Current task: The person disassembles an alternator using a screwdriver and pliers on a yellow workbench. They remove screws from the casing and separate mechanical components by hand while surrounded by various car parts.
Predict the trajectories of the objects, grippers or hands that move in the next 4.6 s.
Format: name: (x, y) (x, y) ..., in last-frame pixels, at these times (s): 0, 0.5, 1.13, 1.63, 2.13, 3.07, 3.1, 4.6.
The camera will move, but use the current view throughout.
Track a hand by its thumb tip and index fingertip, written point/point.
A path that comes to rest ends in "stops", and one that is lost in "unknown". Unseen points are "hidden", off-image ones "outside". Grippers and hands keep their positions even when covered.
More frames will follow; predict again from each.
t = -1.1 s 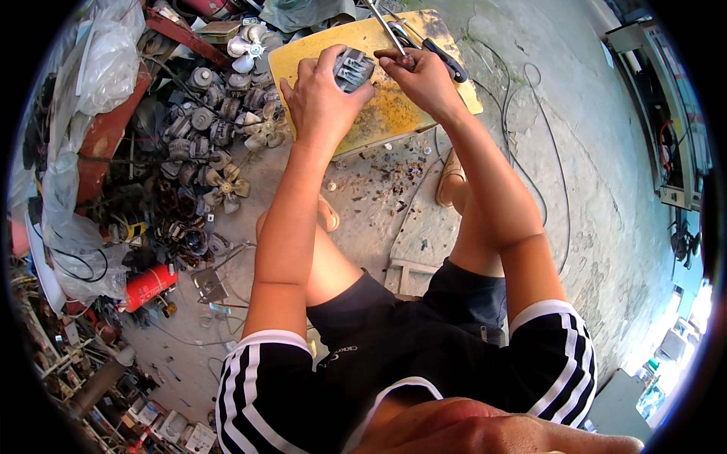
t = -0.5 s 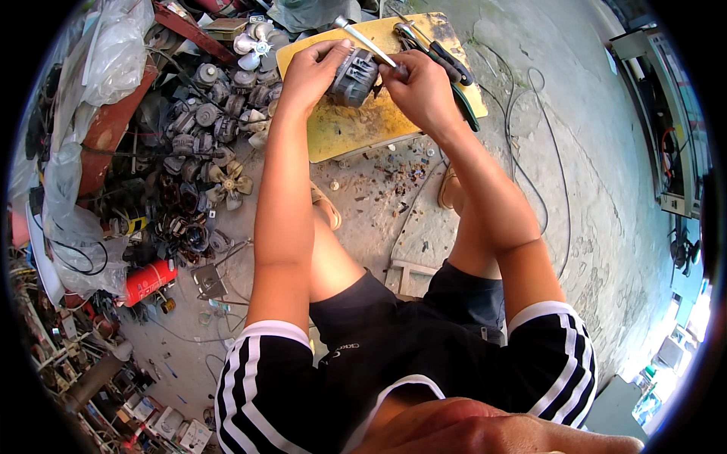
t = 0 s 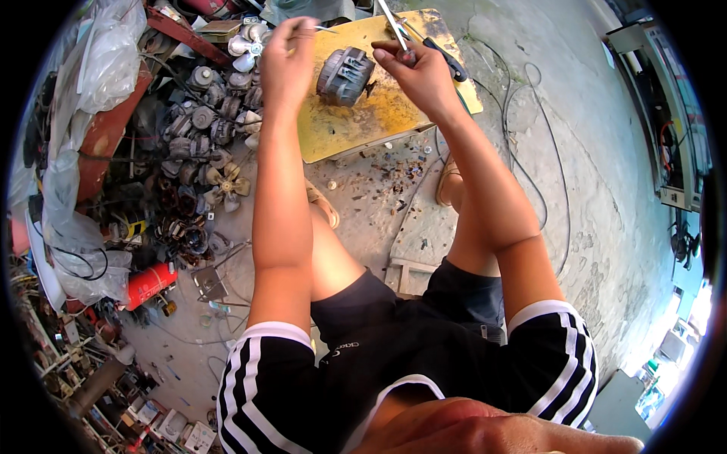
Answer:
gray finned metal alternator: (345, 76) (345, 76) (345, 76) (345, 76) (345, 76) (351, 80) (352, 79) (357, 117)
red-handled socket driver: (396, 32) (405, 35) (445, 30) (421, 67) (437, 84) stops
black and blue handled screwdriver: (440, 52) (440, 52) (440, 52) (440, 52) (433, 49) (469, 72) (471, 78) (454, 219)
long thin metal screw: (325, 30) (369, 50) hidden hidden hidden hidden hidden hidden
left hand: (316, 25)/(316, 25) (367, 40)/(359, 30) (329, 40)/(316, 29) (314, 48)/(302, 38) (315, 52)/(302, 42) (368, 96)/(328, 44) (367, 95)/(329, 44) (353, 128)/(325, 71)
right hand: (376, 54)/(379, 53) (379, 58)/(375, 60) (437, 40)/(445, 36) (434, 88)/(443, 74) (426, 44)/(438, 46) (451, 59)/(462, 49) (451, 64)/(462, 52) (400, 174)/(384, 142)

